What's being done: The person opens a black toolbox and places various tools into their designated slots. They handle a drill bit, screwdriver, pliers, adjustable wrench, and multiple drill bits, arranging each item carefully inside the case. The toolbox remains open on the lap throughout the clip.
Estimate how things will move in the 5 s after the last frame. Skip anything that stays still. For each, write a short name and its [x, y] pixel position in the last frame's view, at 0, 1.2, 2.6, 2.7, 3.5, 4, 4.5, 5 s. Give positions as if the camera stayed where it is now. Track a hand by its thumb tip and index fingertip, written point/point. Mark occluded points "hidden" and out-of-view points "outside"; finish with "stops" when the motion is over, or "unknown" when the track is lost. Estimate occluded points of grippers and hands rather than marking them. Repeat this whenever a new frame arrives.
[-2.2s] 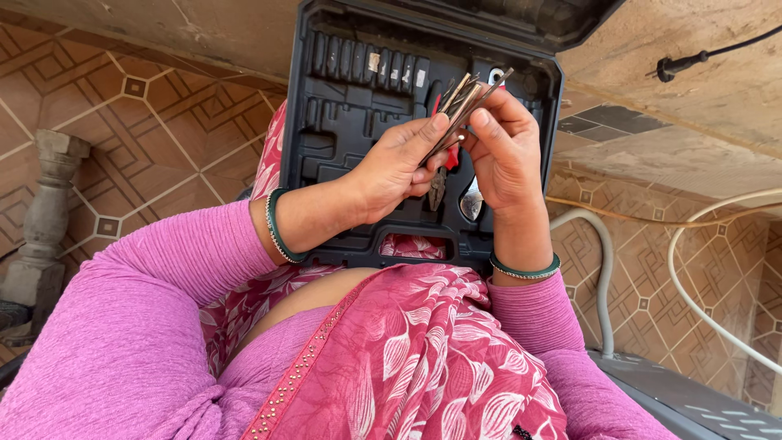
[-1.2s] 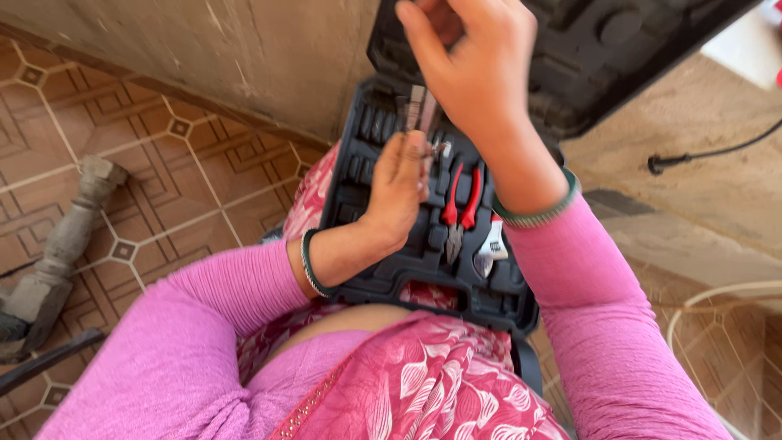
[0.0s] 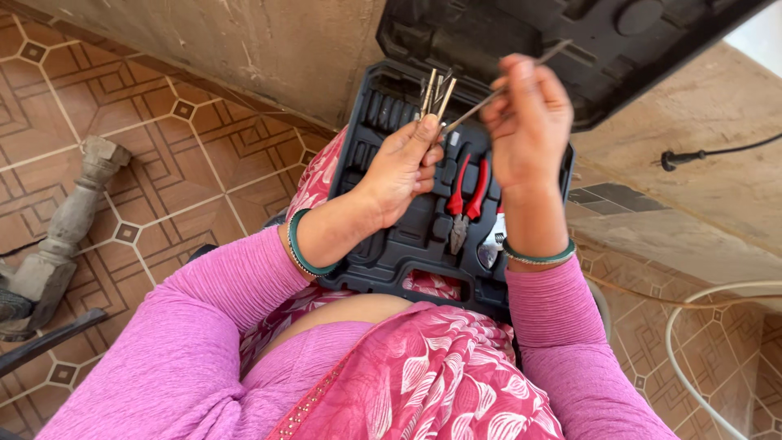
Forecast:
bunch of drill bits: [433, 108] [318, 90] [338, 87] [338, 85] [350, 97] [364, 102] [405, 128] [326, 94]
long thin dark drill bit: [503, 89] [401, 115] [386, 113] [384, 114] [394, 118] stops
short silver drill bit: hidden hidden hidden hidden [418, 151] [415, 149] [411, 132] [407, 116]
left hand: [430, 117]/[437, 142] [336, 82]/[344, 114] [360, 87]/[359, 106] [360, 88]/[360, 107] [373, 108]/[374, 125] [389, 108]/[400, 92] [419, 135]/[445, 120] [349, 96]/[364, 88]
right hand: [524, 70]/[514, 68] [395, 101]/[419, 55] [375, 176]/[388, 94] [374, 178]/[386, 98] [450, 122]/[443, 95] [437, 158]/[411, 141] [424, 167]/[417, 153] [409, 105]/[415, 80]

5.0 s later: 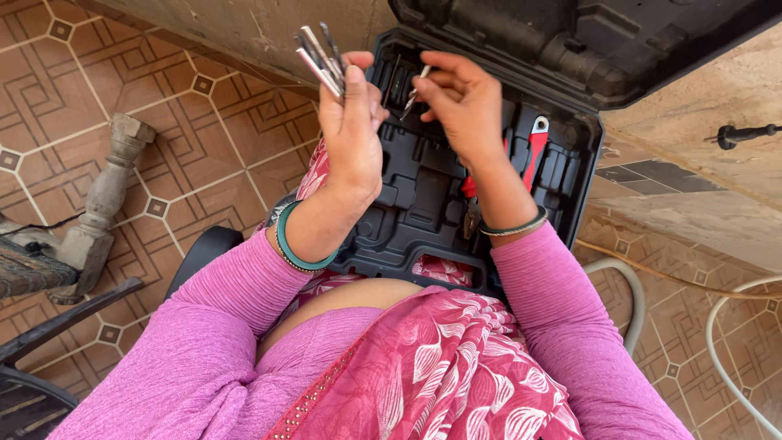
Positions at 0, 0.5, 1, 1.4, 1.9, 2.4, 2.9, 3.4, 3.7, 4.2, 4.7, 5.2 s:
bunch of drill bits: [330, 71] [373, 80] [405, 87] [405, 92] [423, 109] [421, 110] [424, 112] [432, 118] [417, 110] [413, 107] [413, 102] [367, 86]
short silver drill bit: [415, 93] [467, 81] [458, 107] [456, 110] [453, 119] [452, 116] [454, 114] [460, 109] [460, 108] [462, 113] [459, 109] [463, 104]
left hand: [354, 72]/[369, 64] [392, 82]/[402, 65] [421, 104]/[425, 90] [421, 106]/[423, 96] [432, 130]/[438, 120] [431, 133]/[436, 124] [431, 133]/[439, 122] [439, 133]/[448, 125] [426, 120]/[435, 112] [423, 111]/[430, 109] [421, 106]/[429, 108] [364, 71]/[381, 71]
right hand: [418, 82]/[425, 55] [476, 61]/[480, 41] [458, 92]/[464, 76] [464, 94]/[467, 80] [454, 94]/[458, 81] [471, 110]/[472, 84] [463, 121]/[462, 86] [463, 108]/[467, 80] [461, 102]/[468, 76] [451, 121]/[472, 89] [447, 122]/[468, 88] [453, 117]/[475, 74]

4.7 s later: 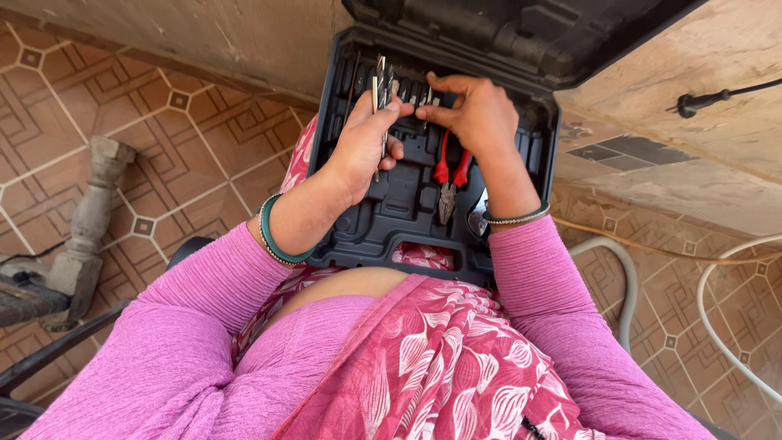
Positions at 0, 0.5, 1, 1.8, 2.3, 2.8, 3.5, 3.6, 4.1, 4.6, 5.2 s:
bunch of drill bits: [381, 100] [332, 88] [353, 81] [374, 83] [392, 96] [394, 102] [395, 105] [395, 115] [409, 123] [393, 106] [397, 103]
short silver drill bit: [428, 104] [431, 99] [430, 100] [433, 100] [432, 104] [433, 110] [443, 104] [444, 101] [456, 93] [447, 147] [475, 148]
left hand: [389, 104]/[398, 105] [327, 73]/[345, 72] [372, 98]/[370, 70] [391, 101]/[395, 79] [408, 118]/[414, 99] [410, 121]/[418, 103] [409, 116]/[418, 105] [392, 101]/[419, 99] [388, 93]/[437, 95] [373, 88]/[409, 65] [372, 80]/[406, 59]
right hand: [419, 118]/[437, 83] [423, 113]/[441, 68] [427, 94]/[439, 73] [436, 116]/[449, 75] [432, 117]/[443, 78] [430, 121]/[443, 79] [444, 98]/[463, 79] [445, 95]/[464, 84] [475, 59]/[472, 65] [403, 145]/[412, 135] [425, 140]/[436, 142]

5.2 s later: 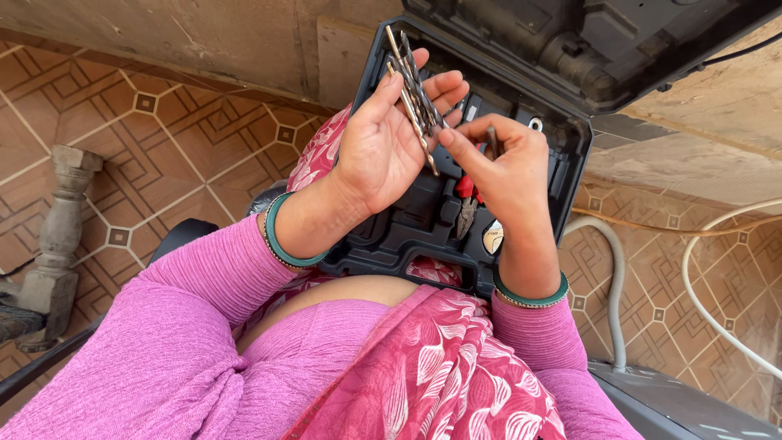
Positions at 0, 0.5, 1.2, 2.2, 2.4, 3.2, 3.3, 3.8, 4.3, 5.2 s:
bunch of drill bits: [414, 98] [405, 101] [401, 103] [423, 63] [421, 61] [416, 74] [414, 67] [403, 62] [396, 64] [424, 93]
short silver drill bit: [492, 142] [466, 172] hidden hidden hidden [486, 112] [483, 107] [445, 146] [505, 140] [469, 146]
long shiny twist drill bit: hidden hidden [514, 91] [469, 108] stops
dark twist drill bit: hidden hidden hidden hidden hidden hidden hidden [412, 105] [480, 86] [441, 115]
left hand: [390, 75]/[423, 53] [406, 90]/[419, 64] [421, 102]/[421, 98] [449, 78]/[444, 63] [441, 66]/[444, 58] [430, 80]/[437, 69] [428, 74]/[433, 65] [411, 43]/[412, 45] [416, 65]/[420, 55] [436, 120]/[421, 112]
right hand: [443, 135]/[452, 137] [418, 172]/[425, 159] [487, 120]/[492, 131] [453, 147]/[445, 120] [452, 154]/[439, 122] [489, 128]/[481, 83] [480, 123]/[472, 84] [418, 141]/[423, 135] [480, 120]/[479, 127] [435, 162]/[445, 132]

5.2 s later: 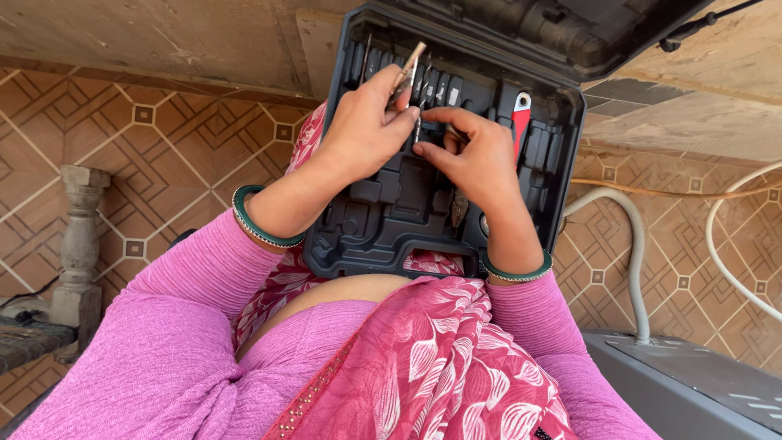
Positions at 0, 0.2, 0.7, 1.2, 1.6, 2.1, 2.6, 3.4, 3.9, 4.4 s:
bunch of drill bits: [401, 83] [395, 79] [405, 88] [399, 75] [392, 59] [336, 46] [343, 59] [352, 67] [368, 80] [375, 114]
short silver drill bit: [453, 133] [453, 132] [444, 130] [471, 98] [497, 90] hidden hidden hidden hidden hidden
long shiny twist drill bit: [415, 92] [415, 92] [415, 92] [416, 68] [408, 58] [392, 38] [312, 48] [303, 62] [294, 66] [310, 53]
dark twist drill bit: [422, 104] [420, 104] [424, 96] [419, 84] [448, 54] [432, 75] [390, 100] [386, 121] hidden hidden
left hand: [415, 109]/[400, 103] [412, 111]/[401, 101] [410, 105]/[395, 101] [398, 96]/[380, 90] [397, 94]/[375, 86] [370, 46]/[361, 52] [378, 82]/[367, 85] [382, 92]/[372, 88] [389, 108]/[375, 103] [388, 125]/[374, 116]
right hand: [420, 152]/[428, 121] [415, 148]/[424, 117] [423, 134]/[426, 108] [434, 103]/[439, 93] [467, 74]/[473, 78] [439, 101]/[450, 106] [398, 127]/[402, 118] [394, 133]/[391, 100] [402, 134]/[408, 83] [399, 131]/[404, 88]

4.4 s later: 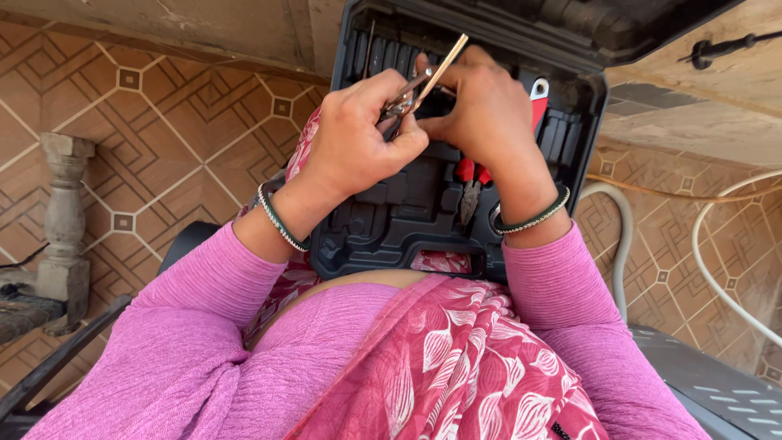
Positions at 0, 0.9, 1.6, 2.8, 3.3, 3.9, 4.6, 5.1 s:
bunch of drill bits: [397, 108] [410, 83] [327, 44] [381, 54] [326, 37] [372, 136] [334, 119] [341, 131]
short silver drill bit: hidden hidden [468, 70] [427, 53] [407, 94] [428, 82] [414, 85] [404, 87]
long shiny twist drill bit: [437, 76] [454, 81] [416, 80] [385, 79] [387, 74] [391, 77] [376, 74] [368, 79]
left hand: [410, 119]/[396, 110] [423, 101]/[413, 98] [352, 43]/[359, 49] [377, 81]/[386, 53] [347, 55]/[350, 32] [364, 152]/[345, 145] [349, 147]/[330, 149] [355, 151]/[334, 151]
right hand: [416, 124]/[423, 79] [478, 65]/[462, 66] [421, 58]/[426, 54] [394, 55]/[400, 45] [373, 99]/[394, 60] [384, 87]/[398, 76] [372, 90]/[383, 75] [361, 88]/[373, 77]

